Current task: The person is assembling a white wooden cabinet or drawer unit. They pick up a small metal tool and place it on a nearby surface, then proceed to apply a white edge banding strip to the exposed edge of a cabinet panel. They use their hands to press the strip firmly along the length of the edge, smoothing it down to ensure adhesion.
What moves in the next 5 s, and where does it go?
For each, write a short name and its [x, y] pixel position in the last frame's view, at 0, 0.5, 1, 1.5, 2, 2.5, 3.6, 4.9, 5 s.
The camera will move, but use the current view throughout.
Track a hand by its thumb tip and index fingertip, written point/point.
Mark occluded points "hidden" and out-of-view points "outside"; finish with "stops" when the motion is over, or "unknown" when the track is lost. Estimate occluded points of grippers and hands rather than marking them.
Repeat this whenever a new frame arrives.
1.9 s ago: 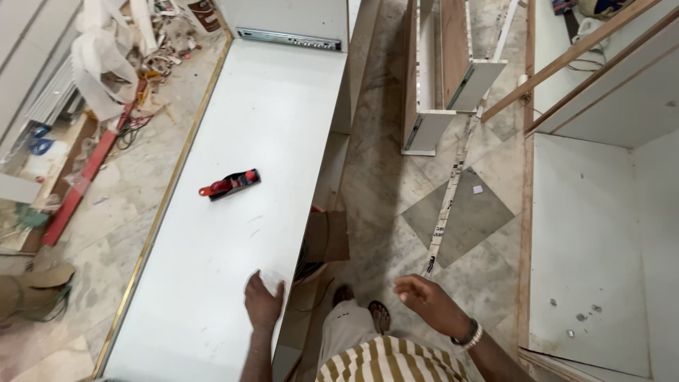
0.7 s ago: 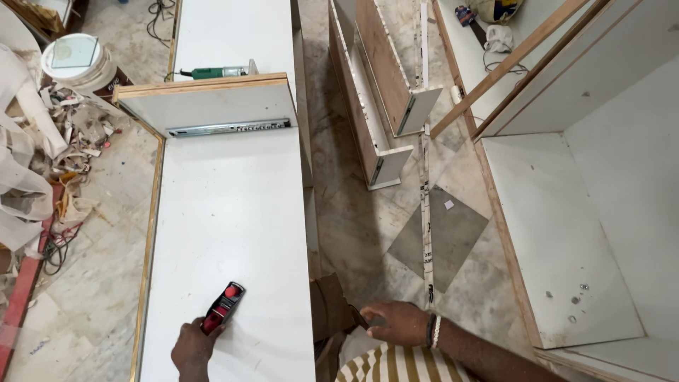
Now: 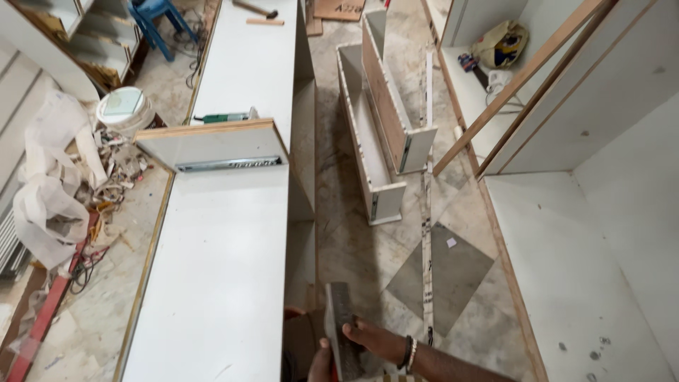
red and black metal hand plane: [342, 330] [486, 341] [496, 351] [477, 358] [482, 352] [475, 345] [480, 328] [496, 332] [496, 333]
left hand: [347, 329]/[362, 334] [462, 330]/[445, 316] [478, 328]/[476, 336] [479, 339]/[471, 338] [469, 332]/[470, 341] [458, 324]/[462, 333] [482, 322]/[474, 313] [502, 325]/[490, 314] [495, 323]/[486, 313]
right hand: [348, 319]/[335, 325] [495, 319]/[464, 327] [507, 335]/[473, 334] [489, 339]/[459, 344] [488, 325]/[459, 337] [479, 320]/[453, 333] [488, 311]/[462, 312] [498, 310]/[474, 314] [498, 311]/[472, 315]

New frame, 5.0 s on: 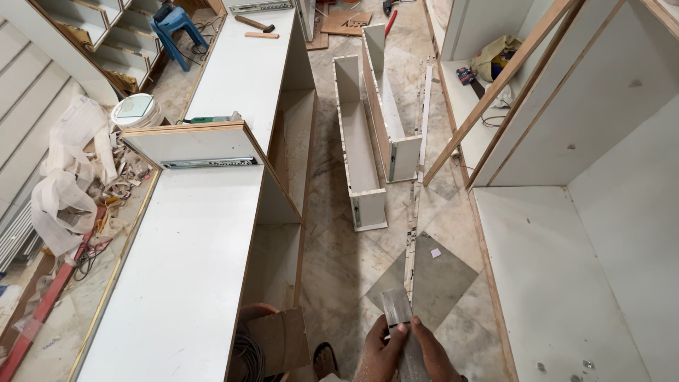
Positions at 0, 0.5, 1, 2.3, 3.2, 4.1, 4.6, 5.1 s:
red and black metal hand plane: [403, 335] [401, 338] [399, 336] [396, 340] [286, 280] [223, 290] [204, 307] [199, 298]
left hand: [401, 325]/[401, 318] [387, 320]/[397, 325] [384, 318]/[396, 323] [377, 317]/[392, 327] [292, 287]/[284, 286] [236, 290]/[211, 281] [224, 294]/[188, 299] unknown
right hand: [417, 318]/[398, 324] [413, 322]/[397, 325] [410, 319]/[393, 323] [404, 319]/[384, 330] [314, 298]/[315, 288] [394, 223]/[393, 228] [401, 222]/[404, 210] [383, 201]/[382, 196]

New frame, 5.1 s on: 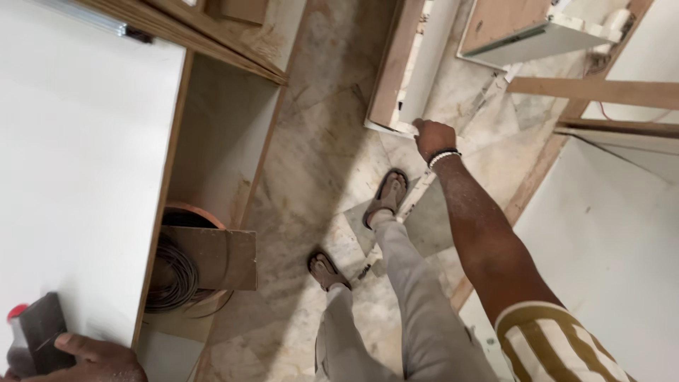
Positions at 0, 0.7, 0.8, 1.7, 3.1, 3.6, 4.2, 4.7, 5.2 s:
red and black metal hand plane: [83, 318] [50, 324] [50, 324] [50, 324] [50, 324] hidden hidden hidden hidden
long white wooden drawer: [419, 42] [372, 135] [365, 158] [358, 166] [343, 251] [350, 243] [352, 245] [340, 217] [346, 161]
right hand: [414, 136]/[415, 124] [358, 253]/[356, 247] [351, 276]/[350, 271] [336, 302]/[334, 279] [308, 302]/[310, 278] [340, 305]/[345, 280] [380, 326]/[377, 303] [368, 312]/[357, 290] [510, 197]/[522, 181]

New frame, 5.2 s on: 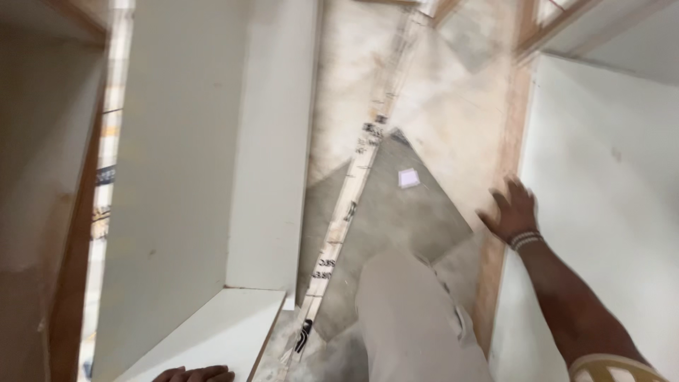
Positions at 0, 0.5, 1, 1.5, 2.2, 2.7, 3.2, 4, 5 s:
long white wooden drawer: [207, 149] [249, 187] outside outside outside outside outside [228, 351] outside
left hand: [209, 380]/[207, 374] outside outside outside outside outside outside outside outside
right hand: [472, 213]/[486, 189] [509, 278]/[515, 268] [528, 302]/[526, 275] [460, 324]/[453, 292] outside outside outside outside outside

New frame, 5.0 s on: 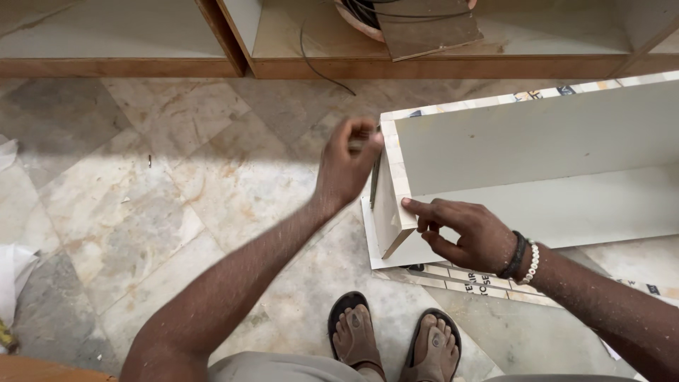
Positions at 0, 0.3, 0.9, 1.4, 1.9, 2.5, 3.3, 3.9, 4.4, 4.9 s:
long white wooden drawer: [552, 164] [558, 166] [592, 170] [587, 179] [559, 185] [548, 193] [553, 188] [555, 187] stops
left hand: [378, 141]/[371, 134] [402, 117]/[396, 117] [412, 144]/[398, 135] [416, 159]/[396, 163] [421, 162]/[401, 175] [399, 162]/[373, 169] [418, 149]/[398, 170] [411, 147]/[401, 165] [405, 150]/[394, 170] [404, 154]/[400, 170]
right hand: [427, 236]/[406, 201] [430, 203]/[424, 166] [440, 138]/[448, 124] [436, 147]/[441, 150] [423, 142]/[438, 158] stops

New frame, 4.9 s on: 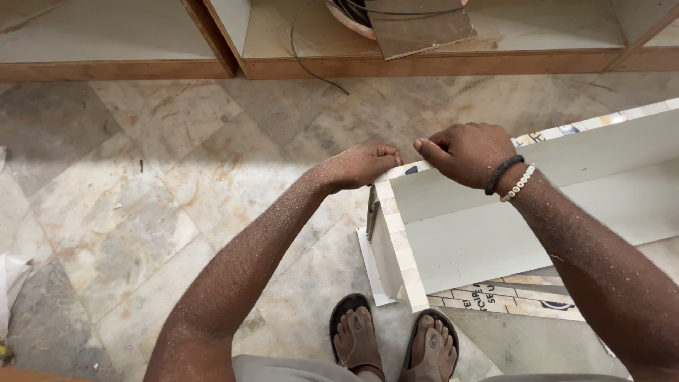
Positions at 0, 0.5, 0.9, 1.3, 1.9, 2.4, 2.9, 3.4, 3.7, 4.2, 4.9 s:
long white wooden drawer: [557, 191] [556, 189] [555, 187] [549, 186] [558, 192] [542, 187] [539, 185] [541, 187] [543, 188] [554, 192] [550, 193]
small piece of masking tape: hidden [393, 170] [395, 164] [395, 167] [408, 176] [419, 184] [422, 183] [421, 183] [427, 181] [423, 187] [409, 226]
left hand: [398, 160]/[394, 176] [397, 167]/[392, 174] [395, 147]/[385, 158] [410, 185]/[388, 157] [453, 284]/[427, 178] [411, 199]/[397, 174] [397, 183]/[395, 170] [398, 182]/[394, 169] [399, 182]/[395, 168] [409, 176]/[397, 173] [424, 172]/[404, 171]
right hand: [419, 147]/[432, 160] [419, 145]/[433, 159] [421, 146]/[432, 150] [401, 181]/[405, 171] [413, 177]/[413, 172] [430, 188]/[425, 185] [430, 186]/[425, 183] [431, 187]/[425, 185] [432, 211]/[430, 204] [430, 195]/[425, 207] [403, 243]/[410, 243]

